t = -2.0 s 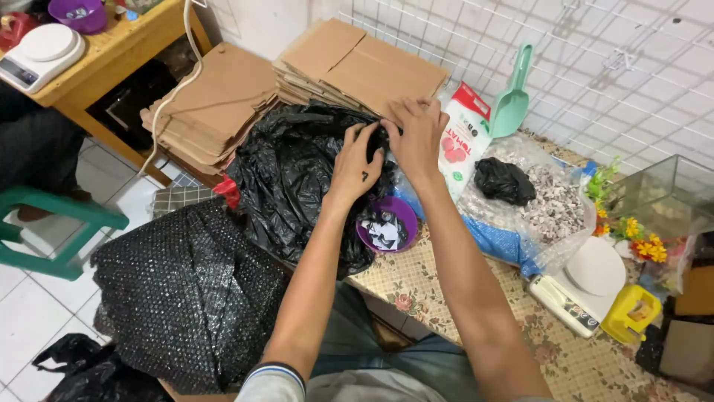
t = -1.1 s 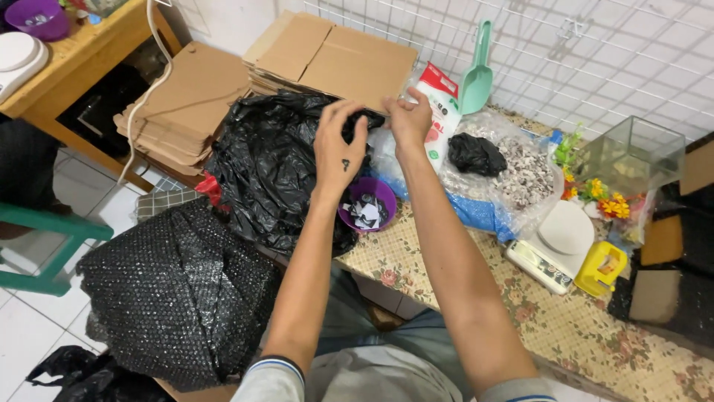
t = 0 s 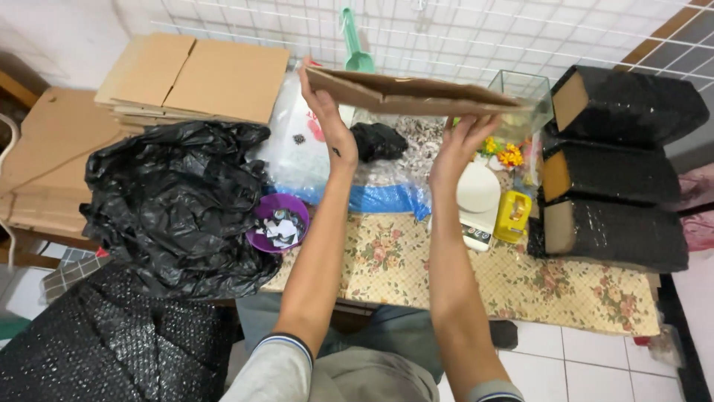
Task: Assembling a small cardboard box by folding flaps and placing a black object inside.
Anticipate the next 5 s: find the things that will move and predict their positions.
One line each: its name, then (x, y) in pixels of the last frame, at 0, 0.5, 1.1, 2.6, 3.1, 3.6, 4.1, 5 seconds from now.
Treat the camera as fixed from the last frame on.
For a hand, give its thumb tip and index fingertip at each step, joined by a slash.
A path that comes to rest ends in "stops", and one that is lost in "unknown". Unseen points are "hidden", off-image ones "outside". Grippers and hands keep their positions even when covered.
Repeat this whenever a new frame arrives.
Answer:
small brown cardboard box: (411, 95) (418, 109) (414, 118) (400, 116) (399, 114) (406, 118) (405, 114) (401, 97)
left hand: (319, 88)/(299, 61) (342, 110)/(334, 72) (342, 126)/(342, 79) (361, 125)/(346, 94) (364, 134)/(356, 118) (373, 141)/(374, 132) (369, 133)/(358, 99) (338, 115)/(338, 87)
right hand: (470, 115)/(503, 111) (469, 132)/(473, 112) (476, 144)/(463, 122) (442, 133)/(462, 111) (426, 147)/(459, 110) (424, 144)/(467, 101) (436, 135)/(456, 116) (441, 128)/(447, 111)

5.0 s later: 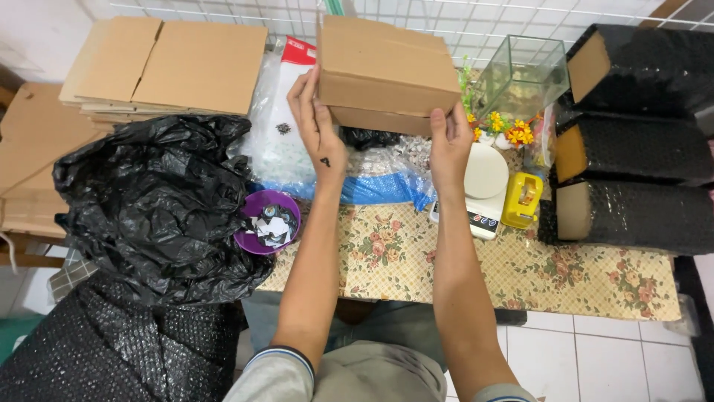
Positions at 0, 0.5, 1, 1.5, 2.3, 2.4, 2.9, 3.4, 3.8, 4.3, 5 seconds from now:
small brown cardboard box: (387, 76) (400, 66) (397, 77) (381, 95) (363, 95) (363, 97) (357, 102) (355, 94) (371, 96) (384, 93) (386, 92)
left hand: (316, 103)/(314, 70) (331, 102)/(321, 70) (326, 123)/(315, 99) (310, 108)/(318, 86) (325, 110)/(287, 85) (328, 108)/(309, 82) (319, 105)/(307, 76) (342, 108)/(334, 74) (335, 108)/(342, 89) (369, 119)/(353, 73) (411, 133)/(413, 137)
right hand: (436, 109)/(443, 88) (446, 106)/(472, 82) (464, 111)/(467, 91) (466, 113)/(442, 86) (443, 112)/(432, 89) (440, 111)/(445, 85) (429, 123)/(412, 115) (406, 128)/(404, 118) (418, 159)/(418, 100) (419, 117)/(430, 94) (441, 118)/(440, 77)

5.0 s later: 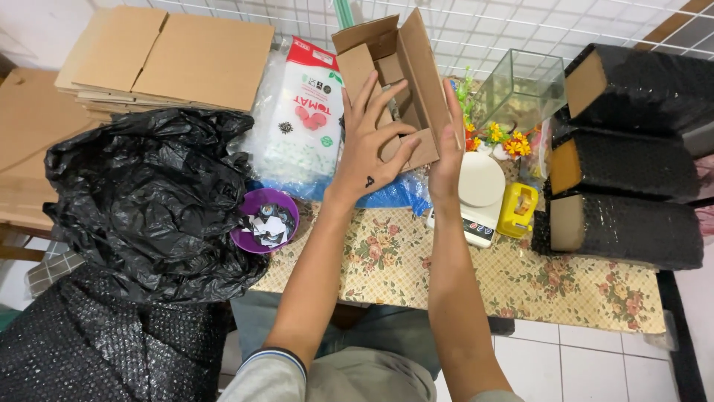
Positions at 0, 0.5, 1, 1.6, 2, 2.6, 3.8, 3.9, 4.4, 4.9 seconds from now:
small brown cardboard box: (395, 95) (394, 95) (385, 98) (390, 95) (389, 99) (388, 99) (427, 105) stops
left hand: (418, 137)/(419, 141) (392, 152)/(423, 145) (401, 163)/(418, 165) (400, 152)/(405, 150) (392, 127)/(380, 93) (354, 108)/(349, 77) (417, 135)/(411, 100) (421, 134)/(412, 99) (409, 127)/(417, 86) (448, 90)/(434, 81)
right hand: (448, 123)/(448, 83) (456, 142)/(446, 83) (446, 127)/(429, 97) (420, 124)/(413, 101) (446, 164)/(408, 99) (411, 144)/(408, 96) (443, 117)/(475, 88) (439, 115)/(482, 86) (505, 89)/(485, 61) (481, 74)/(488, 77)

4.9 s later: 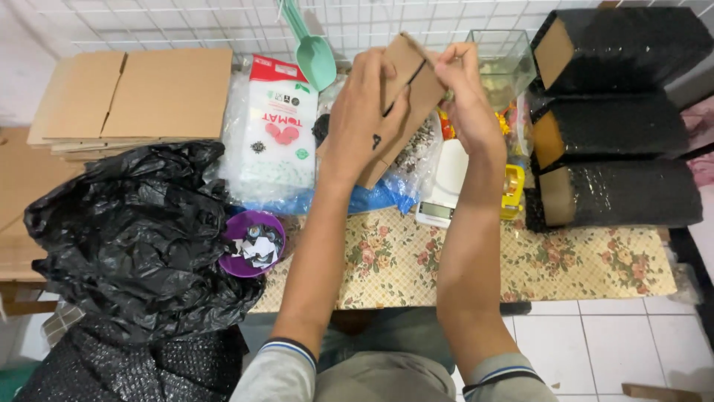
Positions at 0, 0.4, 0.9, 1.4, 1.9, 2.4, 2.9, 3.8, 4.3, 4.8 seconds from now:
small brown cardboard box: (387, 108) (386, 95) (374, 100) (372, 107) (378, 108) (379, 111) (380, 113) (383, 99) (347, 71) (365, 72)
left hand: (404, 88)/(388, 81) (388, 80)/(386, 59) (394, 90)/(403, 50) (390, 93)/(404, 57) (391, 82)/(410, 56) (380, 91)/(403, 53) (375, 96)/(399, 49) (383, 79)/(371, 33) (318, 46)/(283, 5) (350, 47)/(307, 10)
right hand: (436, 65)/(444, 67) (433, 45)/(415, 20) (425, 78)/(414, 26) (418, 75)/(404, 29) (428, 79)/(411, 44) (435, 79)/(430, 64) (423, 97)/(425, 82) (436, 64)/(436, 44) (403, 43)/outside (372, 62)/(399, 2)

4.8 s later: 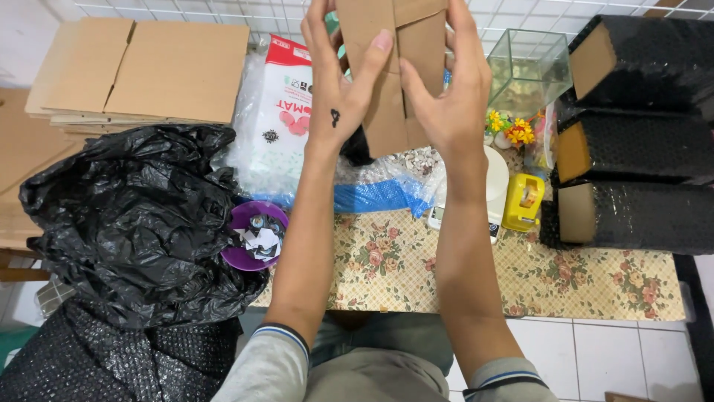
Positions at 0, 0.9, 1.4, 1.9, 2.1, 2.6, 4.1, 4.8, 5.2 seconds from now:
small brown cardboard box: (396, 67) (399, 72) (403, 72) (403, 73) (405, 76) (401, 80) (395, 76) (396, 78) (390, 83)
left hand: (383, 38)/outside (376, 56)/(381, 7) (383, 28)/(385, 9) (373, 47)/(382, 31) (363, 39)/(379, 26) (367, 47)/(372, 40) (380, 49)/(347, 11) (389, 59)/(363, 11) (373, 71)/(378, 15)
right hand: (404, 56)/outside (422, 53)/(422, 26) (441, 41)/(436, 19) (437, 45)/(432, 16) (444, 41)/(434, 13) (427, 65)/(418, 24) (425, 63)/(422, 41) (405, 70)/(412, 8) (384, 79)/(395, 17)

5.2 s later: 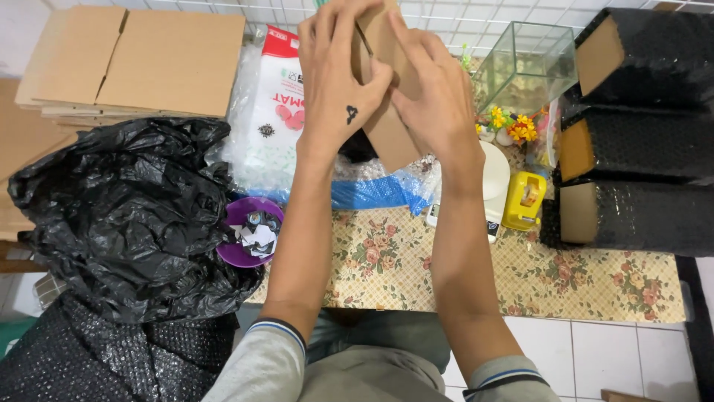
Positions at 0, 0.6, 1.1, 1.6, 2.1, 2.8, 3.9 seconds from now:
left hand: (372, 68)/(377, 9) (367, 68)/outside (364, 50)/(349, 2) (364, 38)/(349, 7) (356, 30)/(356, 31) (338, 25)/(344, 16) (360, 18)/outside
right hand: (384, 76)/(395, 11) (378, 68)/(372, 42) (389, 58)/(371, 32) (406, 52)/(385, 22) (415, 60)/(380, 21) (388, 70)/(360, 51) (418, 121)/(429, 88)

